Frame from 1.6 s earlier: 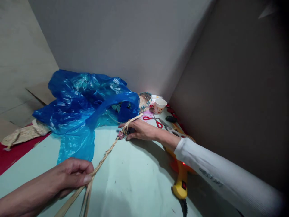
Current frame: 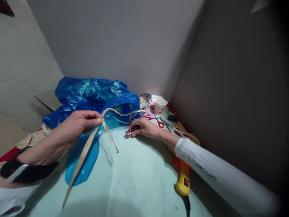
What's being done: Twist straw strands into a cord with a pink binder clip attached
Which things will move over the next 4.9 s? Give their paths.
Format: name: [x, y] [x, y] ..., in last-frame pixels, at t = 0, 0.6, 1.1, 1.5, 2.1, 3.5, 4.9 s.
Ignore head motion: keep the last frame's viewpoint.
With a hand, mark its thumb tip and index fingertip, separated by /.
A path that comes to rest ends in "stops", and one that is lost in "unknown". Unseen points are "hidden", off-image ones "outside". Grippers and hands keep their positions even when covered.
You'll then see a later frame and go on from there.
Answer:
braided straw cord: [107, 110] [124, 133] [127, 133] [128, 136] [126, 144] [126, 138] [125, 138]
yellow hot glue gun: [183, 169] [183, 169] [183, 169] [183, 169] [179, 157] [184, 163] [181, 135]
left hand: [106, 122]/[103, 124] [125, 137]/[122, 136] [129, 141]/[126, 141] [132, 145]/[125, 149] [125, 153]/[119, 156] [125, 144]/[119, 147] [125, 144]/[118, 147]
right hand: [131, 137]/[129, 132] [131, 136]/[129, 132] [130, 137]/[129, 133] [134, 139]/[131, 132] [182, 165]/[181, 172] [186, 187]/[183, 189] [170, 128]/[166, 141]

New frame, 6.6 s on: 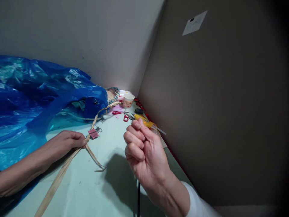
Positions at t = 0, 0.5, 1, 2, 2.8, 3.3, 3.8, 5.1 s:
braided straw cord: hidden [87, 137] [88, 138] [85, 144] [86, 149] [88, 148] [89, 150] [90, 153]
pink binder clip: [93, 134] [93, 134] [93, 136] [91, 142] stops
right hand: [138, 120]/[144, 131] [110, 130]/[110, 131] [103, 135]/[100, 137] [110, 138]/[105, 136] [88, 154]/[93, 163] [92, 152]/[92, 164] [90, 155]/[90, 167] [99, 160]/[93, 171]

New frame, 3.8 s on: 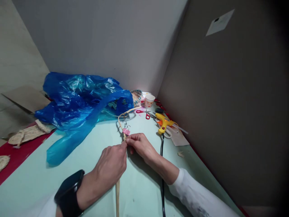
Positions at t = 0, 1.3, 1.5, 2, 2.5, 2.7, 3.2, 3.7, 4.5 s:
braided straw cord: [124, 137] [126, 138] [126, 140] [125, 139] [125, 139] [126, 139] [126, 142] [120, 144] [123, 136]
left hand: [123, 151]/[127, 153] [128, 141]/[124, 148] [128, 144]/[123, 149] [127, 144]/[118, 149] [128, 146]/[123, 152] [127, 149]/[121, 154] [129, 151]/[127, 163] [125, 162]/[126, 164] [128, 143]/[129, 147]
right hand: [125, 140]/[126, 149] [132, 144]/[128, 151] [133, 148]/[131, 152] [122, 158]/[123, 157] [127, 142]/[127, 152] [128, 143]/[128, 153] [130, 147]/[128, 156] [127, 148]/[126, 158] [126, 142]/[117, 144]

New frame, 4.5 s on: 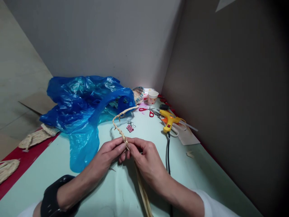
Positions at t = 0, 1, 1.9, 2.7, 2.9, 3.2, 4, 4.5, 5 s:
braided straw cord: [123, 137] [122, 133] [129, 131] [129, 135] [129, 136] [128, 135] [124, 137] [121, 131] [121, 132]
left hand: [129, 145]/[131, 149] [121, 125]/[122, 128] [127, 125]/[128, 131] [135, 141]/[129, 149] [133, 143]/[126, 148] [131, 140]/[126, 148] [127, 139]/[121, 146] [120, 135]/[119, 143] [120, 135]/[119, 143]
right hand: [127, 143]/[117, 146] [129, 145]/[129, 157] [133, 140]/[133, 151] [134, 141]/[130, 142] [134, 142]/[132, 149] [131, 146]/[129, 153] [120, 159]/[121, 156] [132, 127]/[131, 129] [131, 129]/[131, 130]

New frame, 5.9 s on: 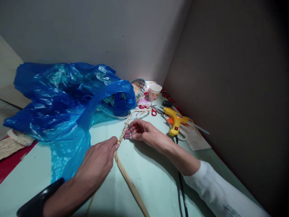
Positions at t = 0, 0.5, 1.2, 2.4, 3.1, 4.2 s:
braided straw cord: [121, 139] [119, 137] [120, 138] [123, 147] [126, 152] [133, 152]
pink binder clip: [127, 134] [128, 134] [128, 135] [131, 139] stops
left hand: [117, 143]/[115, 152] [115, 140]/[113, 149] [117, 140]/[115, 148] [126, 151]/[120, 162] [125, 159]/[119, 170] [135, 160]/[134, 162]
right hand: [133, 139]/[130, 129] [135, 138]/[133, 131] [135, 137]/[137, 132] [130, 153]/[129, 156] [128, 156]/[129, 167] [133, 158]/[131, 168]

